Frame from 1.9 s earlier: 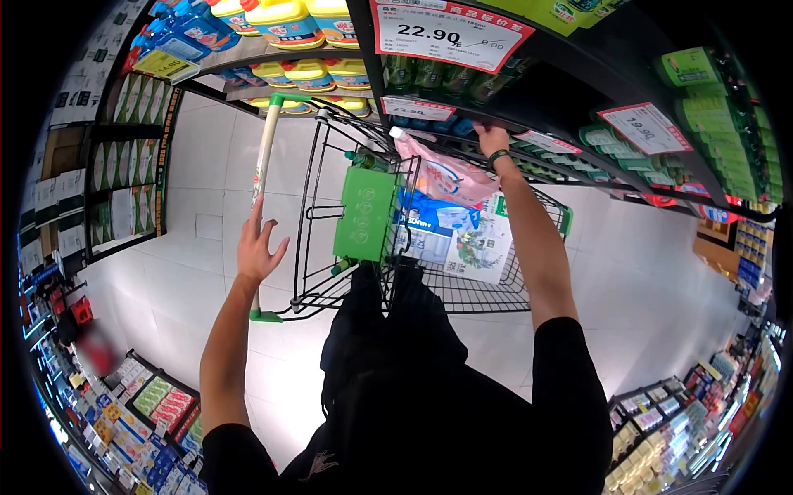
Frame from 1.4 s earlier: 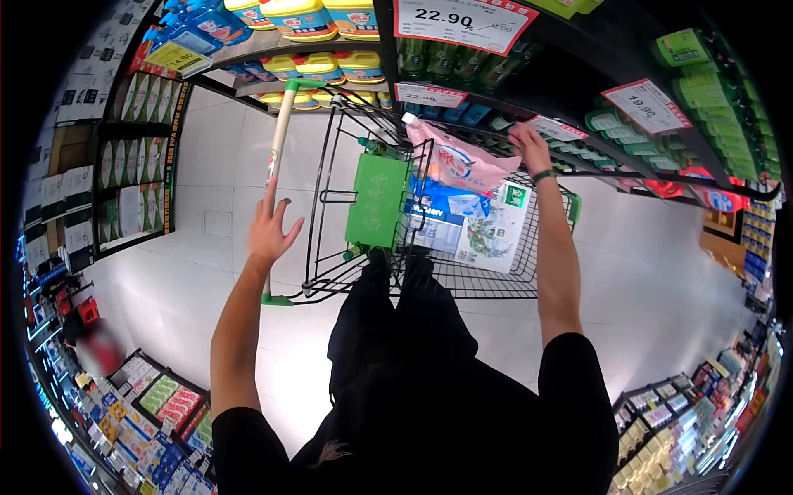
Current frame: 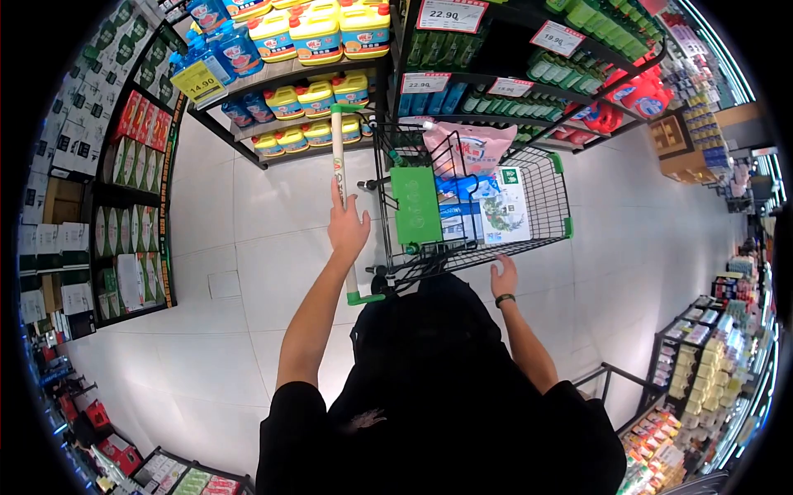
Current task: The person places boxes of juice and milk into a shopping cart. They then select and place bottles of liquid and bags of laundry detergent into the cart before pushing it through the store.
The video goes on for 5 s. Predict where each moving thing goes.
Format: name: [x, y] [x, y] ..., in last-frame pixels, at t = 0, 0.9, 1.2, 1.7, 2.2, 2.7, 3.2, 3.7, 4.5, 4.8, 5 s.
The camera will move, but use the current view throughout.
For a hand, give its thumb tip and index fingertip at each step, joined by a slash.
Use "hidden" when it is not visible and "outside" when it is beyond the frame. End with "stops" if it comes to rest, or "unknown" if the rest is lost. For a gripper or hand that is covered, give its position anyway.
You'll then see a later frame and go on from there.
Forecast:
wire shopping cart with green seat flap: [456, 204] [502, 185] [507, 182] [512, 178] [516, 180] [518, 181] [518, 179] [520, 178] stops
green bottle with light green label: hidden [445, 241] [453, 238] [522, 205] [576, 181] [582, 177] [577, 169] [585, 136] outside outside outside
left hand: [364, 214]/[356, 199] [406, 197]/[407, 183] [417, 193]/[417, 180] [426, 185]/[424, 174] [424, 182]/[423, 173] [424, 182]/[424, 173] [428, 184]/[426, 174] [428, 184]/[427, 175] [429, 182]/[427, 177] stops
right hand: [492, 265]/[495, 256] [446, 250]/[438, 248] [462, 239]/[453, 236] [553, 178]/[548, 171] [617, 133]/[601, 130] [623, 130]/[608, 127] [618, 127]/[606, 126] [618, 104]/[608, 101] outside outside outside

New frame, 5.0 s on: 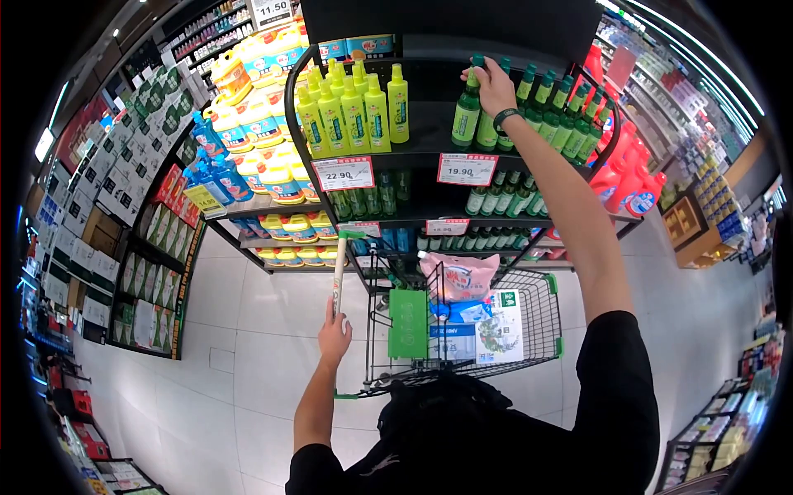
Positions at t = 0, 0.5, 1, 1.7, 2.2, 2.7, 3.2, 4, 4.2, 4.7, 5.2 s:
green bottle with white label: [398, 285] [398, 285] [398, 285] [402, 290] [403, 282] [406, 252] [426, 225] [457, 204] [456, 203] [455, 199] [454, 196]
left hand: [347, 323]/[344, 318] [349, 320]/[347, 316] [350, 323]/[348, 319] [353, 339]/[350, 334] [354, 336]/[350, 332] [356, 326]/[351, 324] [361, 324]/[355, 322] stops
right hand: [477, 67]/[473, 61] [479, 71]/[478, 64] [469, 99]/[473, 79] [399, 295]/[397, 283] [398, 284]/[400, 276] [404, 226]/[417, 222] [430, 186]/[447, 190] [453, 192]/[469, 186] [454, 194]/[466, 191] [449, 194]/[458, 186] [454, 176]/[460, 173]

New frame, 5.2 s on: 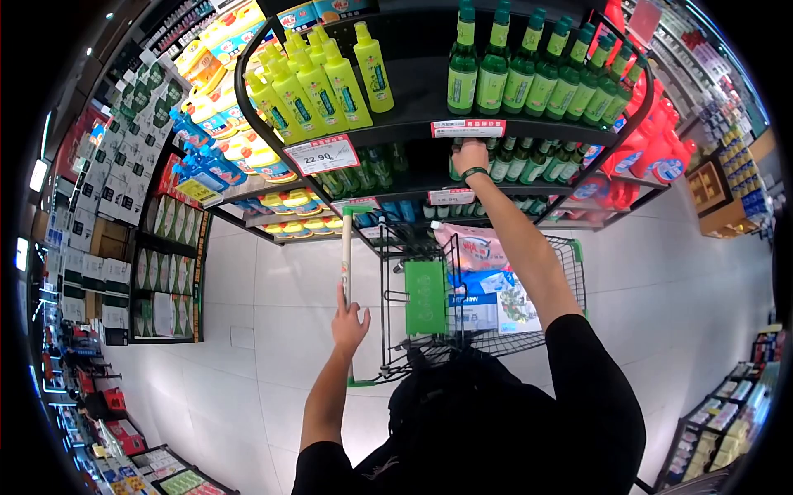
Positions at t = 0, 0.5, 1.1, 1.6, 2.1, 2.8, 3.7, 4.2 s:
wire shopping cart with green seat flap: [463, 295] [464, 295] [473, 294] [496, 302] [532, 331] [604, 342] [660, 323] [672, 305]
blue laundry detergent bag: [482, 282] [482, 282] [482, 282] [482, 282] [540, 323] [610, 333] [662, 319] [675, 301]
pink detergent refill pouch: [472, 247] [472, 247] [472, 247] [472, 247] [541, 271] [600, 284] [649, 287] [662, 275]
left hand: [366, 311]/[358, 312] [365, 311]/[358, 313] [369, 309]/[362, 314] [400, 324]/[397, 327] [451, 358]/[449, 354] [535, 324]/[547, 303] [616, 356]/[622, 338] [640, 332]/[644, 318]
right hand: [455, 143]/[461, 138] [459, 157]/[468, 151] [503, 325]/[505, 321] [509, 356]/[515, 351] [474, 394]/[491, 388] [556, 418]/[557, 416] [636, 414]/[643, 422] [649, 397]/[654, 410]

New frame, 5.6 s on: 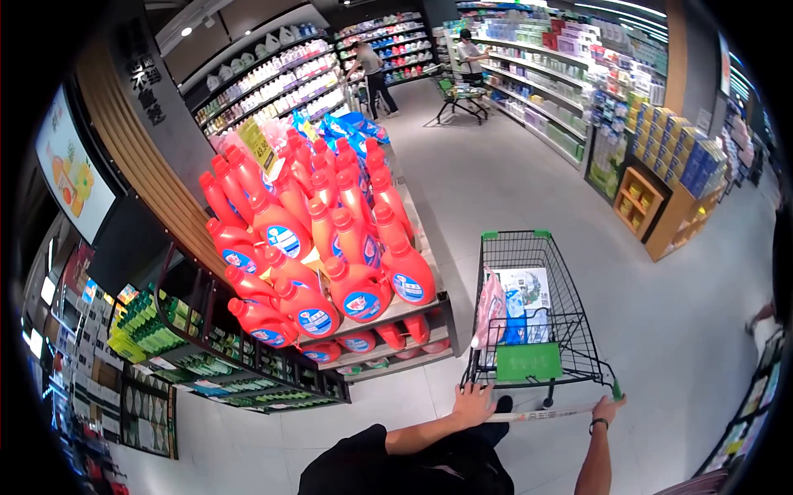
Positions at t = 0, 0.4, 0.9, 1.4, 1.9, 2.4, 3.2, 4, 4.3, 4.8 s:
wire shopping cart with green seat flap: [527, 324] [521, 285] [509, 241] [491, 209] [469, 191] [454, 190] [441, 184] stops
blue laundry detergent bag: [515, 327] [510, 278] [499, 234] [484, 198] [464, 180] [448, 177] [432, 168] [429, 172] [429, 172] [431, 185]
pink detergent refill pouch: [491, 312] [488, 271] [479, 225] [467, 189] [444, 172] [428, 172] [415, 164] [411, 171] stops
left hand: [493, 405]/[490, 383] [509, 348]/[500, 331] [506, 282]/[497, 274] [482, 232]/[476, 225] [453, 205]/[450, 200] [434, 192]/[433, 189] [456, 172]/[448, 171] [452, 165]/[449, 168] [452, 166]/[447, 165] [480, 157]/[477, 158]
right hand: [606, 396]/[626, 394] [609, 332]/[627, 329] [593, 264]/[609, 261] [562, 213]/[576, 209] [528, 183]/[537, 180] [512, 184]/[515, 182] [493, 160]/[493, 166] [459, 151]/[459, 155] [439, 165]/[440, 168] [427, 179]/[426, 182]

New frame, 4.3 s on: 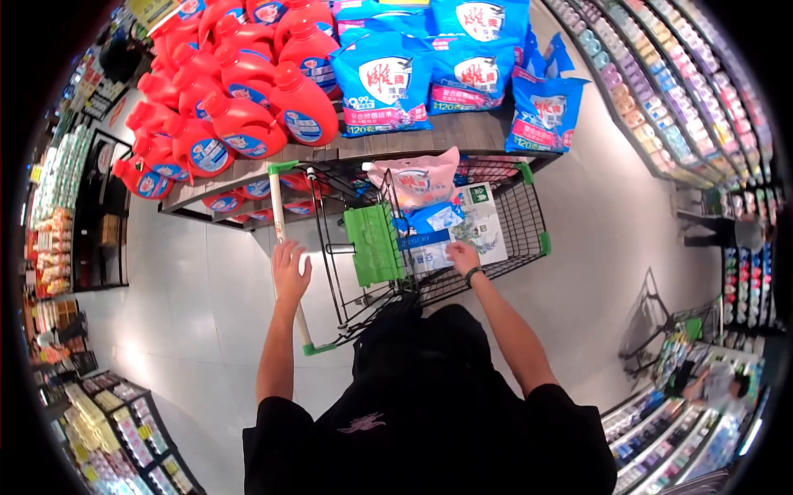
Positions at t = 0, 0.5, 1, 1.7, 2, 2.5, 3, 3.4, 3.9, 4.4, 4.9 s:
blue laundry detergent bag: [431, 220] [423, 221] [424, 222] [444, 220] [486, 209] [425, 214] [444, 228] [486, 127] [462, 93] [455, 106] [455, 106]
left hand: [310, 261]/[307, 251] [332, 330]/[308, 319] [337, 318]/[317, 316] [331, 314]/[313, 314] [357, 278]/[351, 270] [413, 195]/[433, 155] [421, 224]/[433, 229] [406, 199]/[412, 190] [371, 312]/[372, 301] [319, 306]/[289, 313] [340, 312]/[300, 317]
right hand: [447, 247]/[445, 246] [442, 215]/[442, 214] [449, 220]/[445, 217] [478, 212]/[479, 204] [528, 195]/[534, 190] [509, 376]/[509, 358] [495, 239]/[484, 202] [509, 153]/[514, 148] [478, 117]/[492, 113] [485, 263]/[487, 259] [500, 286]/[502, 284]

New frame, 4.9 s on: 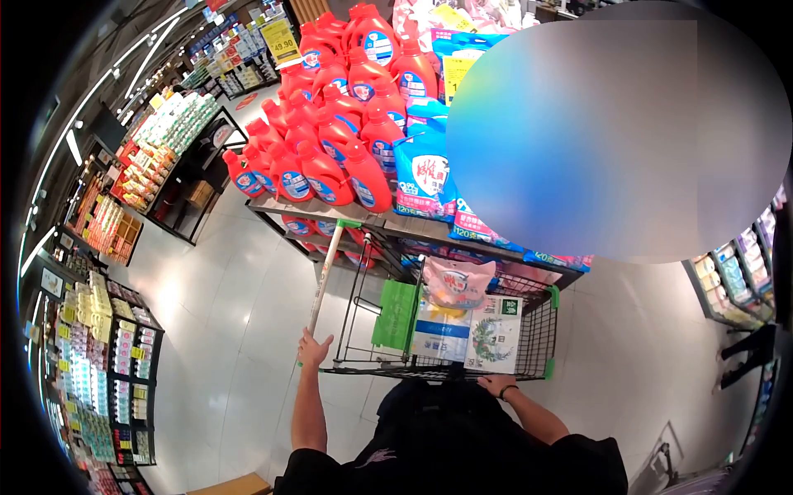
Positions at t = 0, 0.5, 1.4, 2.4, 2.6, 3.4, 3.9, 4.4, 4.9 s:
wire shopping cart with green seat flap: [440, 322] [463, 344] [548, 393] [621, 337] [625, 317] [626, 253] [629, 222] [622, 208] [621, 205]
pink detergent refill pouch: [457, 282] [487, 304] [548, 354] [605, 303] [608, 285] [605, 229] [609, 201] [582, 205] [590, 168]
left hand: [332, 338]/[303, 327] [363, 389]/[332, 368] [466, 439]/[485, 415] [594, 396]/[596, 373] [607, 373]/[607, 352] [638, 293]/[630, 275] [644, 254]/[633, 242] [640, 234]/[631, 222] [639, 228]/[630, 218]
right hand: [478, 380]/[484, 380] [476, 414]/[480, 409] outside/[510, 487] [633, 442]/[640, 423] [647, 420]/[653, 399] [677, 334]/[677, 317] [639, 187]/[636, 180] [603, 181]/[599, 182] [623, 130]/[624, 130]

